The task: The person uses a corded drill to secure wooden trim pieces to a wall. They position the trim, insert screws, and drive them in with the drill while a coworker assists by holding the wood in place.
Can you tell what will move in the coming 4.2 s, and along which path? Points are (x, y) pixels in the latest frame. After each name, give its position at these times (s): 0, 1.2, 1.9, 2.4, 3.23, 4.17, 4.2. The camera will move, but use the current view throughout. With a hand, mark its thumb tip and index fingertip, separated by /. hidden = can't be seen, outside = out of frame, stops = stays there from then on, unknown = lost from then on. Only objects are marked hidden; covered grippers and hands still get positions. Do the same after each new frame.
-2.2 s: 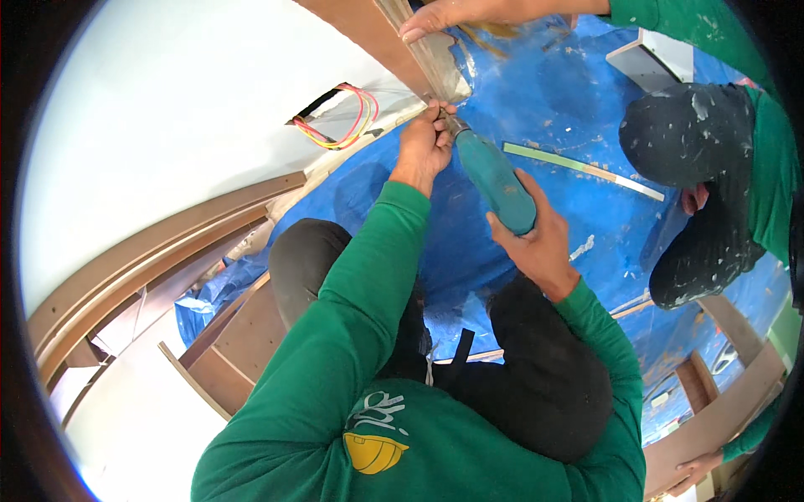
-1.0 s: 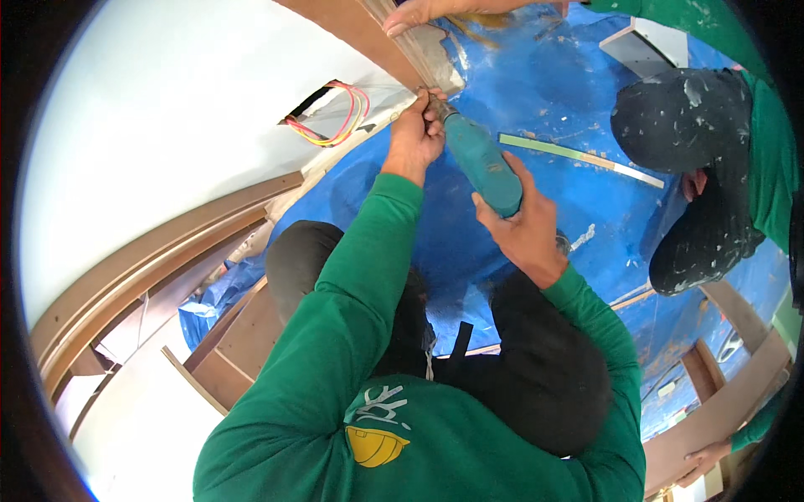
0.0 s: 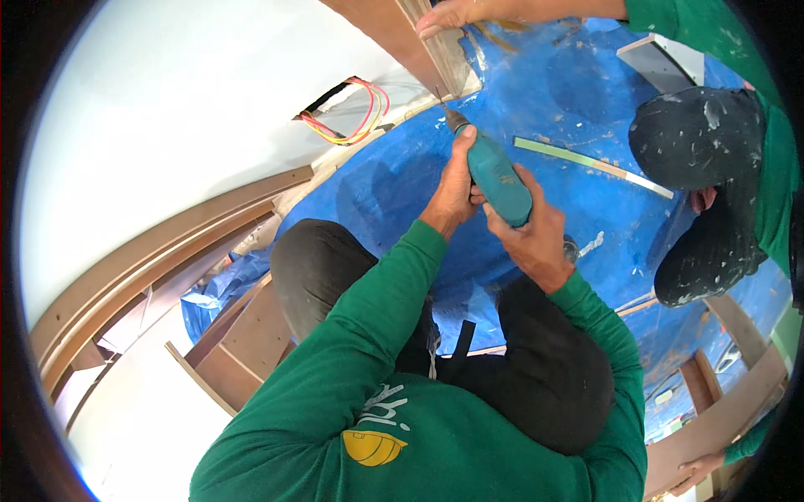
teal corded drill: (496, 177) (490, 185) (479, 185) (485, 185) (484, 180) (475, 164) (474, 164)
left hand: (466, 127)/(495, 161) (465, 138)/(488, 163) (455, 136)/(483, 155) (487, 150)/(485, 161) (483, 143)/(485, 159) (472, 130)/(476, 143) (471, 130)/(475, 143)
right hand: (489, 213)/(518, 168) (483, 220)/(509, 167) (493, 218)/(496, 173) (502, 213)/(501, 171) (505, 202)/(499, 165) (496, 190)/(491, 150) (496, 190)/(492, 150)

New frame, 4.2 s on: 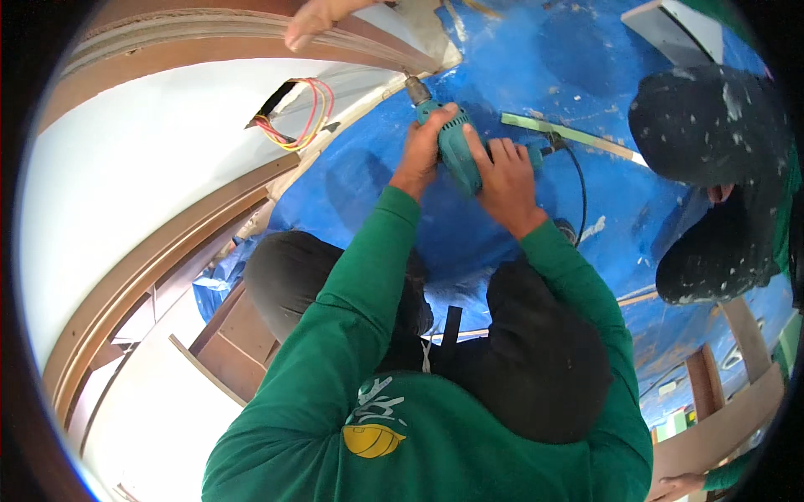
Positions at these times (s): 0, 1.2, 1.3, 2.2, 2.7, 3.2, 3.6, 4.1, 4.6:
teal corded drill: (454, 146) (536, 218) (539, 219) (544, 215) (546, 215) (621, 251) (675, 301) (592, 308) (587, 289)
black screw: hidden (462, 132) (462, 132) (462, 132) (467, 147) (473, 169) (454, 119) (463, 148) (435, 140)
left hand: (449, 109)/(457, 121) (443, 146)/(441, 136) (453, 131)/(443, 112) (441, 96)/(434, 85) (456, 130)/(452, 145) (489, 145)/(489, 152) (484, 127)/(513, 112) (427, 134)/(446, 143) (401, 124)/(426, 137)
right hand: (479, 173)/(469, 131) (539, 252)/(559, 216) (539, 252)/(559, 216) (541, 250)/(565, 215) (545, 251)/(567, 217) (608, 304)/(643, 255) (642, 381)/(708, 288) (582, 363)/(639, 306) (580, 350)/(636, 287)

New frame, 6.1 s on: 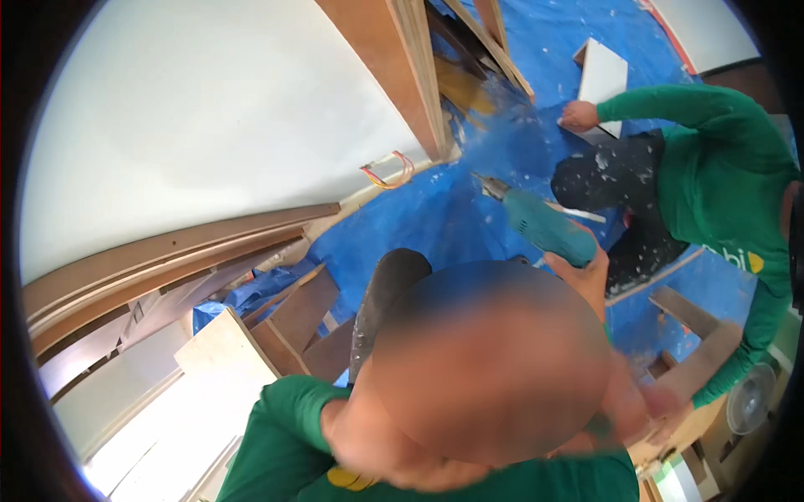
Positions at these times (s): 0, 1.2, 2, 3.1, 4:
teal corded drill: (545, 225) outside hidden outside (469, 235)
black screw: hidden hidden outside (441, 361) (428, 146)
right hand: (548, 255)/(561, 223) outside unknown

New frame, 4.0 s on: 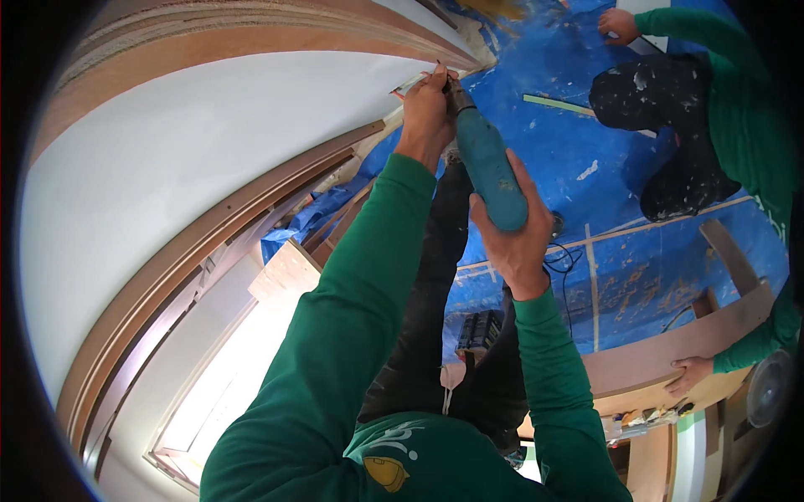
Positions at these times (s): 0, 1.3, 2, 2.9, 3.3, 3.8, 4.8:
teal corded drill: (487, 164) (491, 162) (485, 161) (474, 154) (469, 150) (469, 141) (516, 323)
left hand: (438, 64)/(453, 74) (470, 113)/(488, 129) (463, 111)/(483, 128) (449, 103)/(482, 125) (444, 99)/(480, 120) (439, 92)/(481, 112) (374, 231)/(405, 239)
right hand: (481, 200)/(512, 152) (478, 194)/(510, 148) (472, 190)/(505, 143) (466, 183)/(497, 134) (462, 177)/(492, 126) (465, 168)/(489, 119) (511, 351)/(544, 306)

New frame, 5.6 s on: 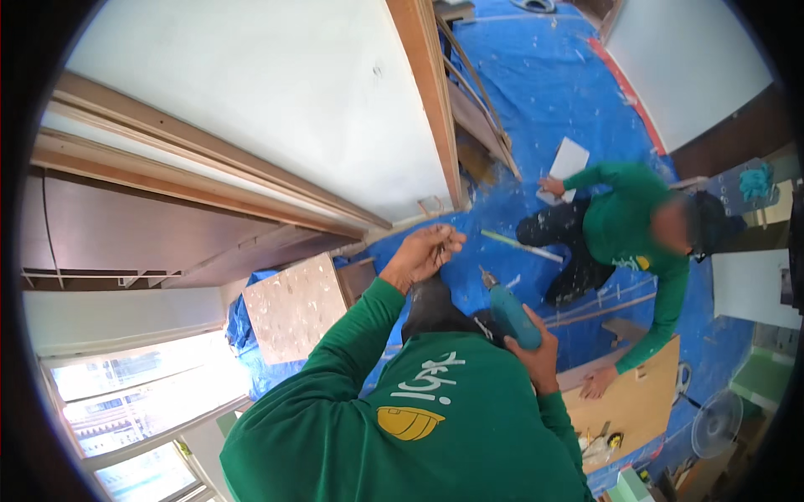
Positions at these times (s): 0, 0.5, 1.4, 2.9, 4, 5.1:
teal corded drill: (513, 315) (512, 305) (495, 306) (465, 203) (461, 212) (458, 208)
black screw: (441, 251) (433, 237) (449, 240) hidden (439, 139) (439, 139)
left hand: (443, 228)/(453, 232) (437, 214)/(443, 227) (445, 219)/(446, 234) (443, 153)/(453, 163) (451, 187)/(469, 208) (449, 181)/(468, 204)
right hand: (509, 343)/(526, 310) (507, 333)/(528, 294) (493, 336)/(511, 292) (452, 228)/(479, 197) (447, 228)/(476, 196) (450, 225)/(474, 190)

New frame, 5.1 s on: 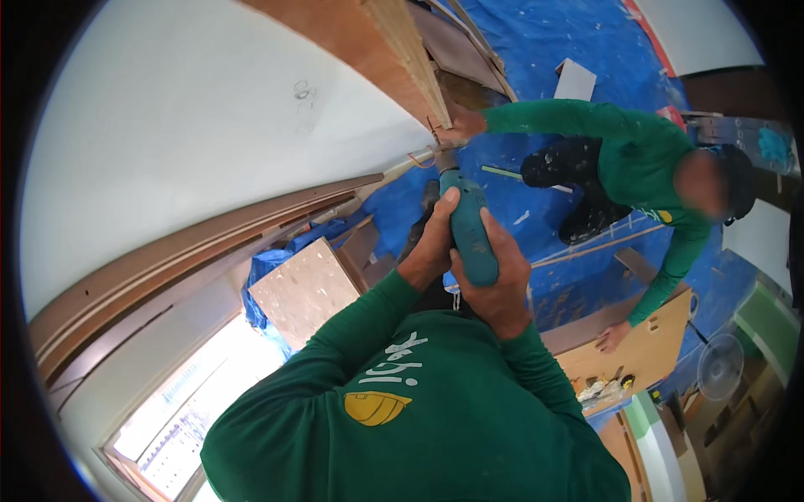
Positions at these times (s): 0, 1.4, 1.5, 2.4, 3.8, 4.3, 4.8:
teal corded drill: (469, 226) (456, 208) (455, 208) (493, 316) (504, 344) (507, 333) (532, 356)
paint-spattered plywood stool: (312, 289) (312, 289) (312, 289) (312, 289) (341, 281) (371, 278) (374, 274)
left hand: (452, 188)/(478, 204) (433, 171)/(463, 194) (431, 168)/(462, 189) (375, 316)/(388, 320) (376, 276)/(373, 276) (418, 269)/(416, 263) (402, 251)/(406, 236)
right hand: (461, 254)/(488, 210) (454, 242)/(479, 193) (453, 241)/(477, 190) (496, 337)/(502, 305) (501, 362)/(515, 342) (505, 349)/(518, 331) (529, 367)/(537, 357)

